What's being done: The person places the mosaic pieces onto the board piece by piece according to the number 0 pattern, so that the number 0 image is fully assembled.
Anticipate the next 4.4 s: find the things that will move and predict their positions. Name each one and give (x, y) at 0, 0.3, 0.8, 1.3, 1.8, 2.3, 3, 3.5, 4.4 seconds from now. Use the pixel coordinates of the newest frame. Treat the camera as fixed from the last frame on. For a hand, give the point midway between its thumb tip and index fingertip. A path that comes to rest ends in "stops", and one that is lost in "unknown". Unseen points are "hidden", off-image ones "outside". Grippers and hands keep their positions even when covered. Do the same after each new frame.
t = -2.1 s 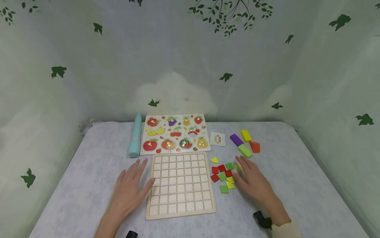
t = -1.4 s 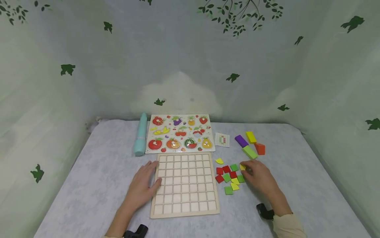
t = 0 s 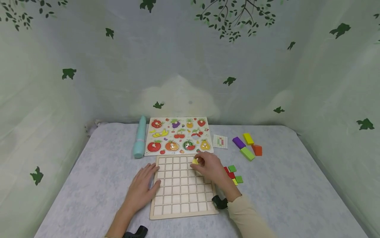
yellow quarter-circle mosaic piece: (195, 161) (183, 163) (176, 165) stops
red square mosaic piece: (218, 172) (218, 172) (218, 172) (218, 172) (218, 172) (218, 172) (217, 172) (209, 168) (184, 166)
right hand: (187, 163) (175, 165) (169, 167) (169, 168) (178, 165) (202, 166) (211, 173) (201, 169) (177, 166)

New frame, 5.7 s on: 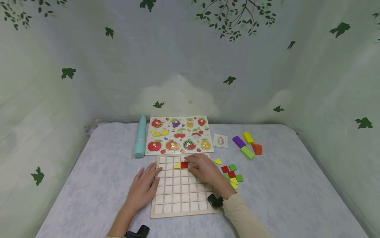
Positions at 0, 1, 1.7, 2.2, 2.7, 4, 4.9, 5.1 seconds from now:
yellow quarter-circle mosaic piece: (218, 161) (218, 163) (218, 163) (212, 161) (199, 164) (191, 166) stops
right hand: (180, 164) (212, 164) (209, 164) (204, 163) (192, 165) (192, 167) (215, 171) (219, 171)

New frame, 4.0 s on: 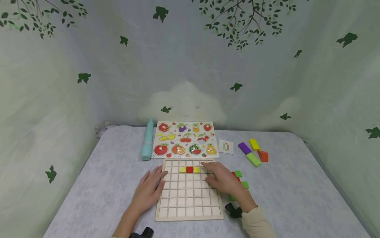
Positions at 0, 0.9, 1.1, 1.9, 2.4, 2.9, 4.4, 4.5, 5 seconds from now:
red square mosaic piece: hidden (231, 175) (231, 175) (229, 174) (214, 175) (200, 178) (196, 177) stops
right hand: (198, 171) (220, 176) (225, 176) (222, 176) (207, 176) (193, 178) (191, 180) (192, 180) (200, 181)

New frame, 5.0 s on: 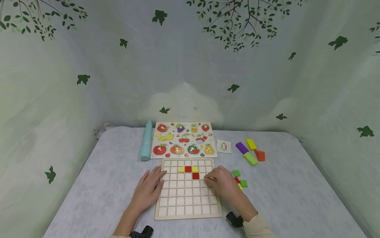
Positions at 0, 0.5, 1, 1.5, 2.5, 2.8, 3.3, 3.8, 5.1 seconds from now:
red square mosaic piece: (221, 185) (221, 185) (221, 184) (221, 184) (196, 184) stops
right hand: (199, 180) (212, 178) (214, 182) (214, 184) (191, 187) (190, 188) (190, 187) (191, 186) (214, 178)

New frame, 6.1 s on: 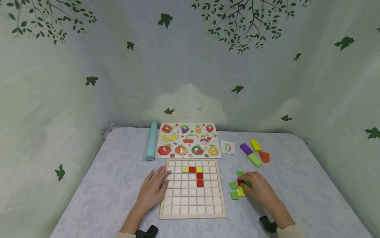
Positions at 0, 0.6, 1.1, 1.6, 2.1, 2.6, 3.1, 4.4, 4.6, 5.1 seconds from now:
red square mosaic piece: (240, 182) (240, 182) (233, 181) (219, 183) (204, 191) (200, 192) stops
right hand: (233, 183) (232, 184) (226, 182) (212, 183) (197, 191) (194, 195) (198, 195) (236, 197) (234, 196) (232, 196)

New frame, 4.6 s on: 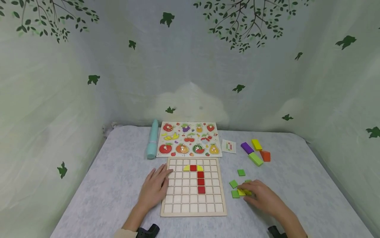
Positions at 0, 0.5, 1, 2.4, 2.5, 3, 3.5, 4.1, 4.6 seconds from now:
yellow quarter-circle mosaic piece: (242, 192) (240, 194) (236, 195) (207, 197) (204, 198) stops
green square mosaic piece: (235, 194) (233, 193) (230, 193) hidden hidden hidden hidden hidden (228, 190)
right hand: (235, 194) (233, 195) (230, 198) (200, 198) (198, 199) (195, 201) (196, 202) (211, 196) (229, 192)

